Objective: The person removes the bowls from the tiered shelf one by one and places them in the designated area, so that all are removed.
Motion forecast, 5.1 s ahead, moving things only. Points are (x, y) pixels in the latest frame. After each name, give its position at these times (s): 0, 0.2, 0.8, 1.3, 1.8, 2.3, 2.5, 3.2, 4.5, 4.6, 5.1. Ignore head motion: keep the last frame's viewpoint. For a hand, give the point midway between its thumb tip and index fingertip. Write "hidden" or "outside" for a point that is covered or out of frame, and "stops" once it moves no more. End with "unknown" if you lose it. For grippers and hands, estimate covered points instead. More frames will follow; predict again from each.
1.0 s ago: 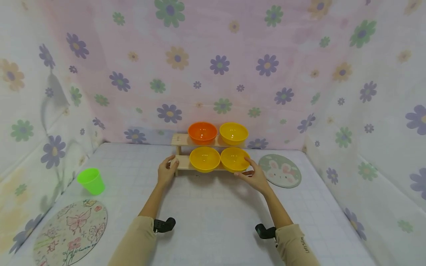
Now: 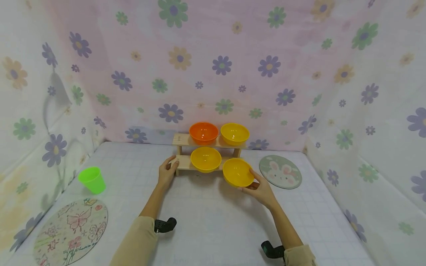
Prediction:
yellow plastic bowl: (238, 172) (237, 178) (216, 190) (203, 191) (196, 194) (191, 193) stops
yellow plastic bowl: (206, 160) (206, 160) (206, 160) (206, 160) (206, 160) (206, 160) (206, 160) (206, 160) (213, 165) (215, 166) (223, 175)
right hand: (249, 179) (247, 184) (227, 194) (214, 195) (207, 197) (203, 196) (209, 187) (218, 168) (224, 168) (225, 170) (234, 180)

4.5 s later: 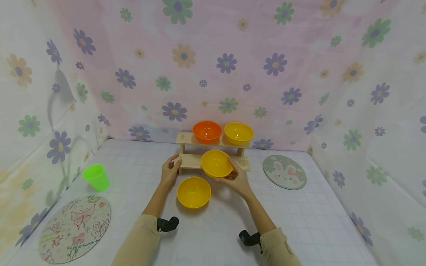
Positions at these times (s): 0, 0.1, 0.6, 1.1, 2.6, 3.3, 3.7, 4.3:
yellow plastic bowl: (216, 164) (218, 165) (226, 175) (230, 185) (228, 193) stops
right hand: (227, 168) (229, 169) (237, 179) (241, 189) (241, 185) (252, 142) (248, 137) (248, 137)

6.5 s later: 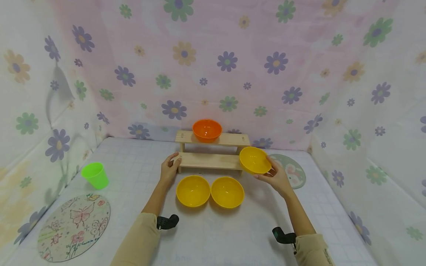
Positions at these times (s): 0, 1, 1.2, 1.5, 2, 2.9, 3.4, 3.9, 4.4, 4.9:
yellow plastic bowl: (255, 160) (262, 177) (263, 179) (264, 181) (264, 188) (262, 194) (262, 194) (264, 191) stops
right hand: (265, 165) (273, 182) (274, 184) (276, 187) (275, 192) (272, 198) (273, 195) (271, 170) (250, 150) (232, 138)

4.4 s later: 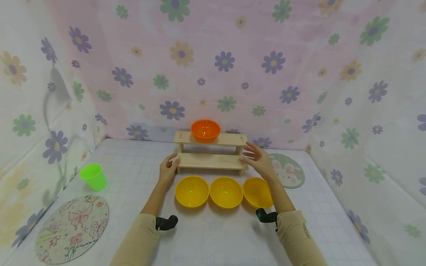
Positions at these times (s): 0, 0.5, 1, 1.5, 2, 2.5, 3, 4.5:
orange plastic bowl: (206, 131) (206, 131) (206, 131) (206, 131) (206, 132) (211, 135) (224, 142) (282, 178)
right hand: (248, 150) (230, 138) (222, 135) (216, 134) (216, 134) (219, 137) (234, 145) (294, 184)

